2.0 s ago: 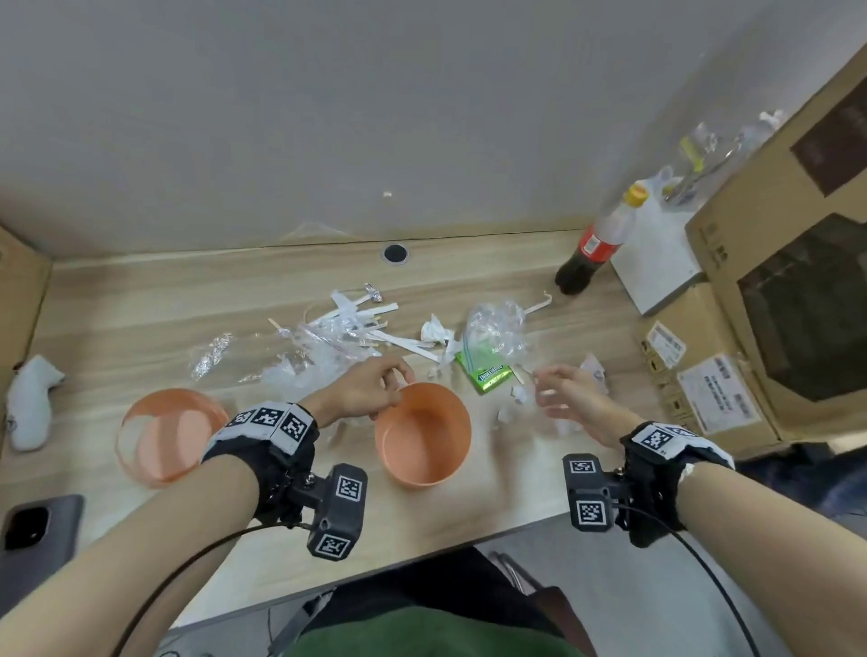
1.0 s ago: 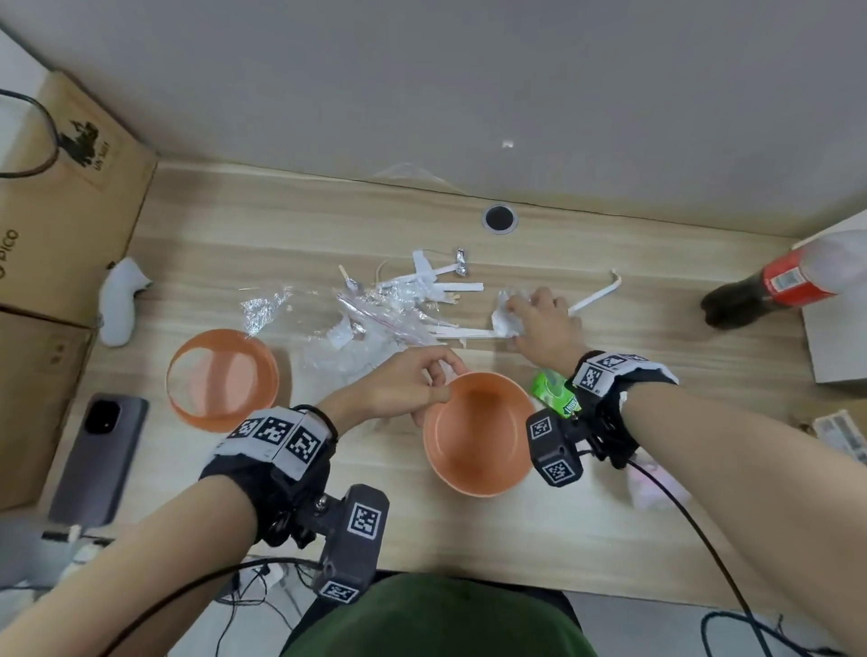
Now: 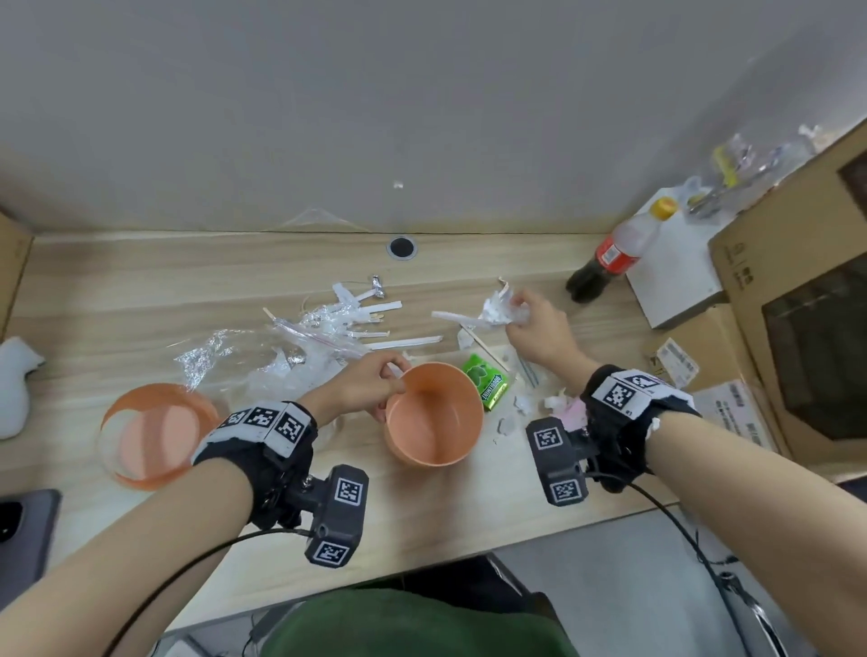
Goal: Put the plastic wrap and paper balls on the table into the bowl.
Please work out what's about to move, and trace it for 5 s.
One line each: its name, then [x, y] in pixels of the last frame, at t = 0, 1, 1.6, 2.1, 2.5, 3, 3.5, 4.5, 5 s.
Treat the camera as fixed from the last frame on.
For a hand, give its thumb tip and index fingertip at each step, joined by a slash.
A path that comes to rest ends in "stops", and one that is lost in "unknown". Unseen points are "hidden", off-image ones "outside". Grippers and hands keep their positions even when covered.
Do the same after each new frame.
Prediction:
orange bowl: [433, 415] [433, 401] [435, 384] stops
crumpled plastic wrap with white paper: [500, 309] [424, 413] [435, 388] [431, 401] [424, 393] [415, 391] [411, 386] [442, 396] [442, 396]
white paper ball: hidden hidden hidden hidden hidden hidden hidden [562, 404] [544, 407]
left hand: [405, 384]/[411, 374] [386, 372]/[402, 350] [412, 382]/[417, 382] [399, 344]/[395, 339] [403, 355]/[403, 355] [400, 356]/[396, 356] [401, 356]/[396, 357] [413, 347]/[403, 357] [420, 353]/[410, 354]
right hand: [514, 328]/[508, 306] [426, 398]/[429, 401] [448, 378]/[435, 358] [458, 417]/[434, 396] [462, 376]/[444, 383] [446, 385]/[436, 394] [438, 414]/[429, 428] [641, 404]/[682, 408] [536, 412]/[536, 400]

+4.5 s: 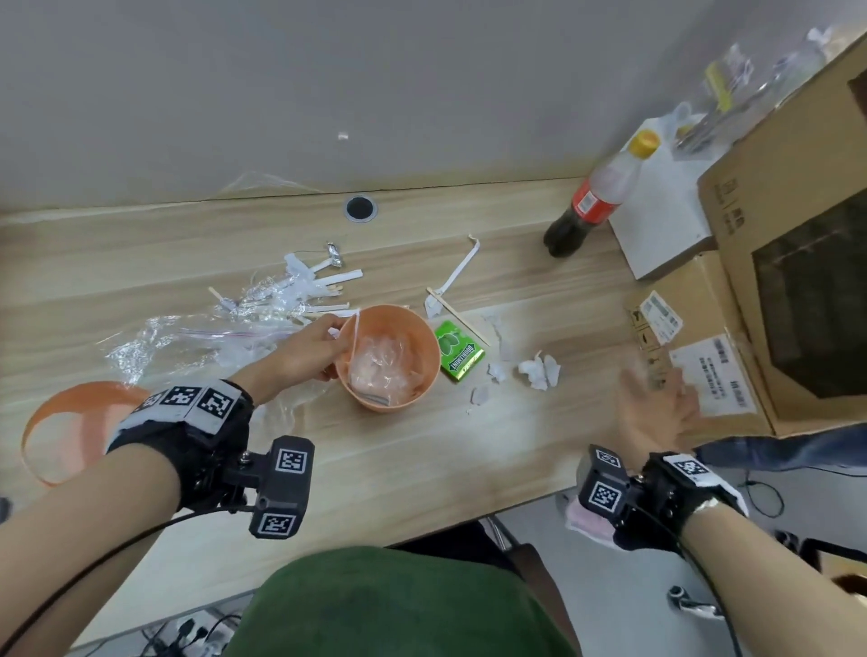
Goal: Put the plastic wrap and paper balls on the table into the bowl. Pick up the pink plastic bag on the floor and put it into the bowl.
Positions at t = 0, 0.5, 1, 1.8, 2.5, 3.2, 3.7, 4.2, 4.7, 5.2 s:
orange bowl: [389, 358] [391, 362] [402, 364] [404, 361] [413, 367] [410, 340] [408, 347] stops
white paper ball: [539, 370] [521, 373] [435, 322] [414, 352] [414, 352] [414, 352] [414, 352] hidden hidden hidden
small white paper scraps: [489, 381] [489, 381] [489, 381] [495, 367] [491, 329] [426, 362] [426, 362] hidden hidden hidden
left hand: [366, 324]/[359, 335] [374, 331]/[367, 331] [380, 345]/[377, 339] [368, 344]/[367, 337] [381, 352]/[379, 349] [362, 329]/[367, 329] [476, 438]/[483, 451] [627, 449]/[641, 450] [615, 511]/[620, 519] [535, 495]/[537, 489]
right hand: [620, 367]/[666, 367] [513, 380]/[513, 367] [422, 340]/[419, 313] [467, 406]/[505, 326] [484, 328]/[486, 329] [492, 361]/[471, 351] [585, 425]/[570, 415] [607, 543]/[598, 543] [581, 551]/[573, 547] [592, 549]/[580, 544]

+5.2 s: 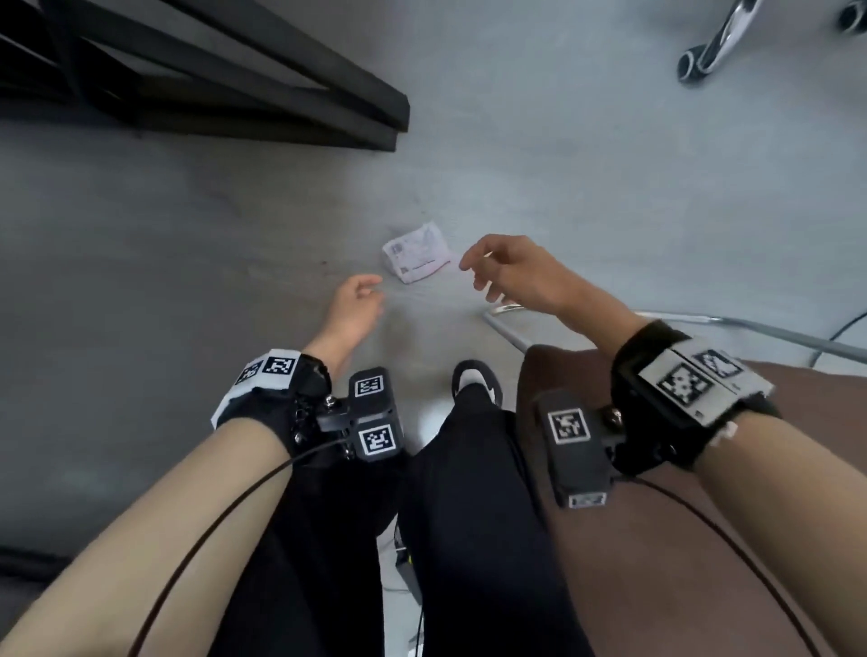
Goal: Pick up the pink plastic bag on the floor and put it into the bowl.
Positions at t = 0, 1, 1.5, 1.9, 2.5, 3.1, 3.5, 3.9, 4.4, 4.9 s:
pink plastic bag: [417, 252] [420, 252] [421, 253] [452, 221] outside hidden hidden hidden hidden hidden
left hand: [380, 295]/[381, 281] [406, 269]/[395, 240] [406, 260]/[413, 263] [430, 219]/[443, 216] [175, 5]/outside unknown
right hand: [472, 259]/[462, 271] [447, 259]/[442, 266] [453, 257]/[447, 258] [443, 222]/[442, 208] unknown

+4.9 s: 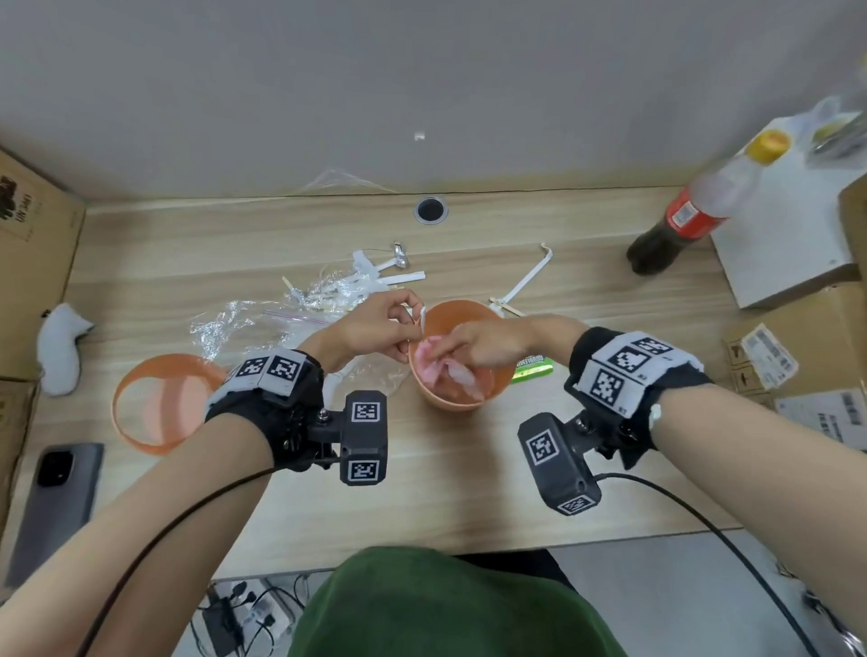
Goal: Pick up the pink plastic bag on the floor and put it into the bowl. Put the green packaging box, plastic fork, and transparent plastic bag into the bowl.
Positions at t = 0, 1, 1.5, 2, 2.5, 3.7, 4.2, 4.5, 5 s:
orange bowl: [461, 355] [430, 369] [428, 369] [427, 368] [428, 370] [426, 364] [425, 360] [429, 356] [436, 348]
green packaging box: [532, 367] [532, 367] [532, 367] [532, 367] [532, 367] [419, 352] [408, 355] [394, 337] [404, 304]
left hand: [417, 336]/[421, 321] [380, 358]/[382, 346] [379, 359]/[380, 350] [378, 356]/[380, 348] [384, 353]/[381, 344] [390, 335]/[385, 334] [386, 338]/[382, 338] [385, 339]/[381, 334] [387, 337]/[388, 327]
right hand: [470, 369]/[428, 367] [522, 439]/[512, 438] [506, 391]/[505, 389] [505, 391]/[500, 388] [442, 338]/[430, 339] [442, 376]/[433, 346] [439, 373]/[424, 348] [426, 329]/[413, 335] [510, 335]/[519, 282]

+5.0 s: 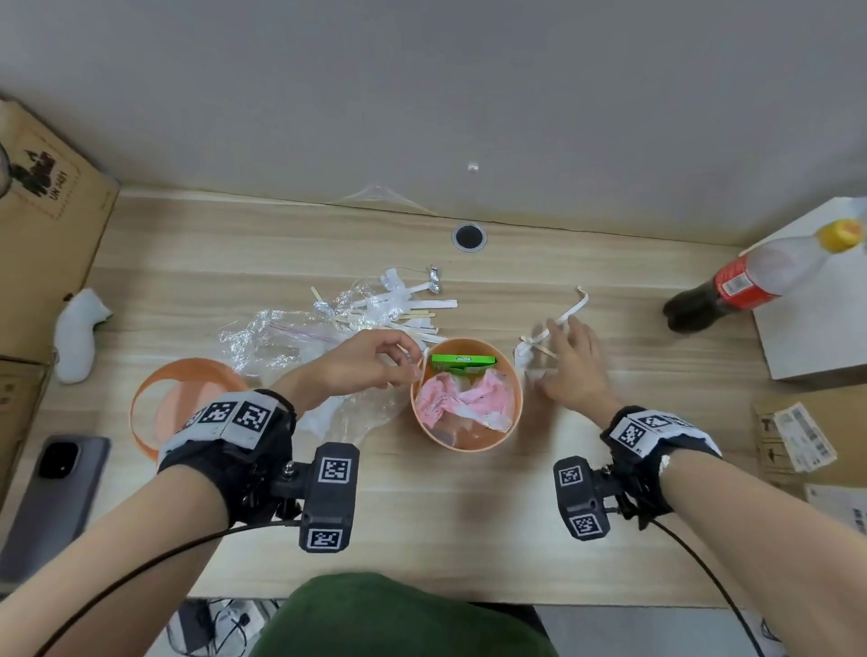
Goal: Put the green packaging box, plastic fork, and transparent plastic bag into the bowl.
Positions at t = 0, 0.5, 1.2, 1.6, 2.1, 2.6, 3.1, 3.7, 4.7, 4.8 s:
orange bowl: [466, 394] [466, 394] [466, 394] [466, 394] [466, 394] [466, 394] [466, 394] [486, 384] [515, 406] [516, 413]
white plastic fork and wooden stick: [554, 325] [577, 380] [539, 320] [488, 320] [478, 368] [459, 375] [464, 394] [473, 425] stops
transparent plastic bag: [294, 347] [294, 347] [294, 347] [294, 347] [294, 347] [294, 347] [294, 347] [339, 373] [355, 337] [357, 336]
left hand: [421, 374]/[422, 362] [426, 368]/[428, 357] [431, 363]/[432, 356] [431, 363]/[432, 357] [431, 362]/[432, 356] [430, 362]/[431, 355] [430, 363]/[426, 360] [367, 415]/[350, 334] [334, 330]/[341, 288] [358, 361]/[341, 315]
right hand: [536, 377]/[552, 323] [562, 384]/[557, 383] [531, 297]/[536, 295] [483, 304]/[494, 300] [488, 355]/[493, 358] [488, 344]/[461, 328] [482, 369]/[462, 376] [540, 374]/[519, 363] [560, 411]/[550, 400] [562, 423]/[554, 410]

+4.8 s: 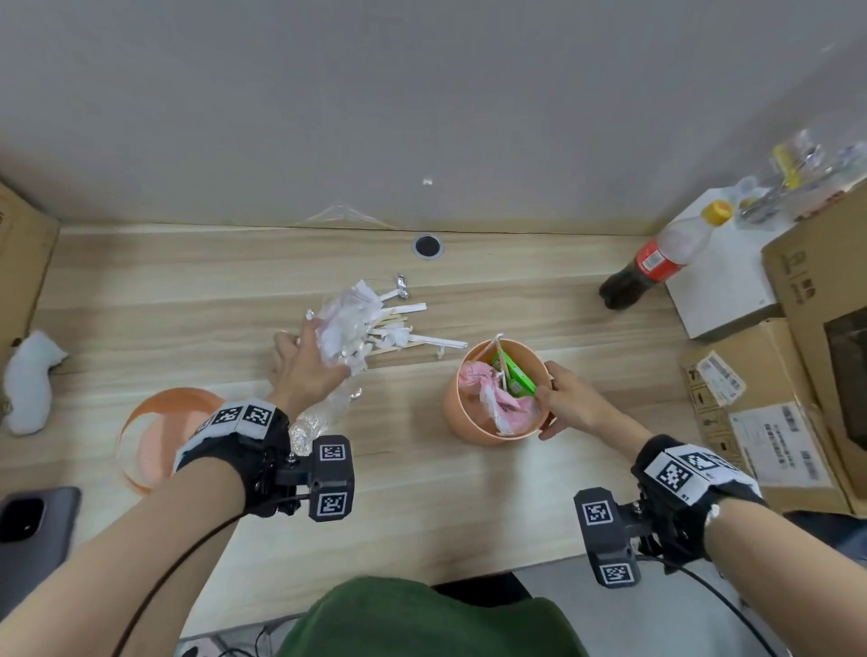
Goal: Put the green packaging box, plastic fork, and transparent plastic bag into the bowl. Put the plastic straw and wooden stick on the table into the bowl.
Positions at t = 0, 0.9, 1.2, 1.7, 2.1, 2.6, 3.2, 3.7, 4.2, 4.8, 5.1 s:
orange bowl: [497, 392] [486, 406] [483, 414] [487, 387] [474, 385] [476, 389] [475, 391] [473, 382] [477, 380] [486, 373] [487, 373]
transparent plastic bag: [339, 345] [469, 356] [503, 385] [500, 391] [482, 392] [490, 402] [480, 407] [490, 398] [485, 395] [492, 384] [492, 384]
bunch of white straws and wooden sticks: [393, 332] [393, 332] [393, 332] [393, 332] [393, 332] [393, 332] [393, 332] [393, 332] [393, 332] [399, 326] [408, 343]
left hand: [344, 367]/[321, 326] [448, 352]/[461, 337] [477, 391]/[494, 381] [487, 419]/[502, 411] [480, 408]/[487, 376] [476, 411]/[467, 407] [459, 404]/[473, 394] [487, 407]/[481, 416] [489, 404]/[498, 403] [385, 367]/[366, 313] [371, 355]/[379, 346]
right hand: [538, 392]/[528, 384] [533, 408]/[519, 397] [523, 410]/[522, 422] [524, 393]/[525, 396] [505, 387]/[492, 387] [522, 379]/[518, 366] [525, 377]/[521, 367] [520, 375]/[517, 363] [527, 371]/[520, 361] [532, 362]/[528, 356] [534, 363]/[528, 356]

